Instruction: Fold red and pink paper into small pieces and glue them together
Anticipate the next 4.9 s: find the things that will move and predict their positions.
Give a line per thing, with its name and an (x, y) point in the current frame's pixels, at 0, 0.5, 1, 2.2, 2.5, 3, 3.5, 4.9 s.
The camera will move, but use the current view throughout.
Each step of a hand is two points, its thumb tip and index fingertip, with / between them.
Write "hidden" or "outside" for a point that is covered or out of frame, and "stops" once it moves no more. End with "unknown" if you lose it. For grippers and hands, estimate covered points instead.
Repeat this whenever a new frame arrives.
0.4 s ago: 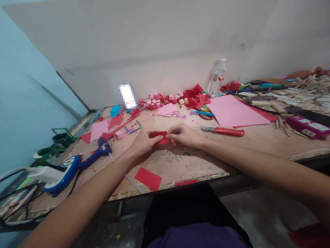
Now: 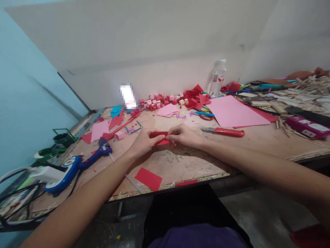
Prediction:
small creased red paper: (162, 138) (162, 137) (163, 134) (164, 133) (165, 133) (164, 136) (166, 139) (164, 131)
left hand: (168, 137)/(168, 138) (167, 135)/(167, 138) (166, 135)/(165, 132) (162, 131)/(161, 132) (163, 132)/(162, 133) (164, 132)/(162, 136) (166, 137)/(163, 141) (168, 138)/(165, 134)
right hand: (165, 138)/(169, 143) (165, 138)/(170, 142) (166, 133)/(166, 136) (169, 134)/(162, 130) (168, 129)/(165, 134) (165, 134)/(168, 139) (163, 137)/(164, 141) (164, 139)/(161, 135)

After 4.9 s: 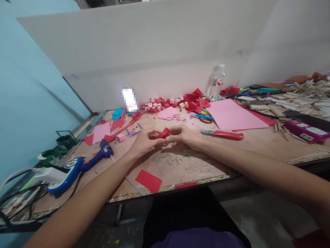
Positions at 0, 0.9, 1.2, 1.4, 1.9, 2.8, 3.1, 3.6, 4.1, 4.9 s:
small creased red paper: (164, 134) (164, 135) (165, 136) (165, 136) (164, 136) (165, 137) (162, 138) (165, 139) (166, 141) (165, 142)
left hand: (168, 141)/(166, 137) (164, 135)/(165, 134) (164, 136)/(165, 135) (164, 136)/(165, 136) (165, 137)/(162, 135) (167, 139)/(165, 135) (167, 142)/(165, 136) (166, 137)/(163, 142) (167, 139)/(165, 145) (166, 139)/(164, 147)
right hand: (165, 141)/(161, 138) (166, 136)/(167, 139) (164, 137)/(164, 140) (166, 137)/(166, 140) (167, 137)/(167, 140) (172, 140)/(161, 135) (165, 137)/(160, 136) (165, 137)/(166, 140) (165, 139)/(167, 142) (164, 139)/(166, 144)

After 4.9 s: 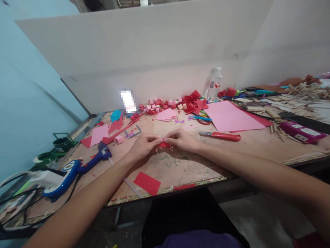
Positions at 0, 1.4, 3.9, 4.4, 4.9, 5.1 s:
left hand: (165, 140)/(162, 149) (163, 140)/(164, 135) unknown
right hand: (163, 141)/(164, 146) (166, 135)/(164, 139) (164, 136)/(165, 141) stops

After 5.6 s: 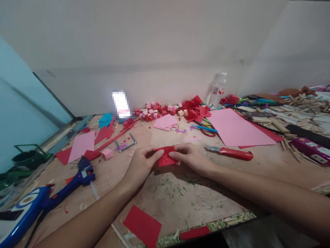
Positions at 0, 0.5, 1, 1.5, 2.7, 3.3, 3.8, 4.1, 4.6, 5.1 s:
small creased red paper: (166, 156) (166, 154) (167, 157) (167, 162) (159, 150) (162, 150) (163, 150) (164, 151) (162, 149) (164, 148)
left hand: (165, 151)/(166, 156) (164, 152)/(163, 156) (162, 155)/(165, 153) (163, 156)/(164, 160) (159, 147)/(157, 149) (165, 149)/(162, 151) (167, 150)/(163, 151) (168, 151)/(164, 153) (165, 149)/(162, 151) (163, 148)/(162, 148)
right hand: (167, 155)/(169, 160) (167, 152)/(166, 154) (168, 155)/(168, 160) (167, 158)/(166, 164) (172, 148)/(173, 155) (169, 151)/(166, 150) (170, 151)/(170, 152) (169, 152)/(171, 154) (170, 152)/(173, 153) (171, 149)/(170, 145)

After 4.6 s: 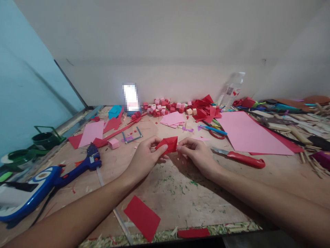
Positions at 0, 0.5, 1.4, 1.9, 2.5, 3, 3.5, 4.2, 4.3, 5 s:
small creased red paper: (168, 145) (170, 144) (172, 144) (173, 152) (174, 154) (172, 148) (171, 150) (171, 153) (171, 153) (176, 149)
left hand: (172, 145)/(168, 147) (169, 143)/(167, 144) (167, 143)/(166, 143) (170, 147)/(171, 151) (171, 148)/(173, 148) (172, 148)/(168, 144) (164, 146)/(167, 145) (172, 149)/(170, 149) stops
right hand: (176, 148)/(178, 150) (177, 145)/(176, 141) (178, 146)/(177, 146) (174, 148)/(174, 151) (176, 151)/(171, 148) (175, 151)/(172, 150) (178, 149)/(171, 145) (172, 151)/(171, 153) (172, 151)/(172, 155) (175, 141)/(173, 148)

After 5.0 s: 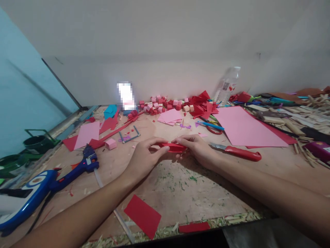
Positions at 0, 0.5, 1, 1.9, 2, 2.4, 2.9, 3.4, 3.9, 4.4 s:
small creased red paper: (174, 147) (172, 150) (172, 152) (170, 153) (170, 153) (169, 153) (167, 150) (166, 152) (169, 147) (170, 150)
left hand: (170, 148)/(170, 144) (168, 147)/(170, 147) (172, 147)/(169, 150) (169, 148)/(168, 151) (169, 148)/(167, 151) (169, 146)/(168, 152) (162, 140)/(162, 149) (163, 139)/(159, 145) (170, 149)/(169, 150) (166, 147)/(165, 146)
right hand: (173, 139)/(171, 146) (172, 148)/(172, 151) (174, 150)/(168, 148) (172, 148)/(171, 155) (171, 147)/(172, 155) (170, 148)/(171, 154) (169, 148)/(172, 155) (169, 152)/(173, 157) (170, 148)/(167, 136) (172, 154)/(169, 151)

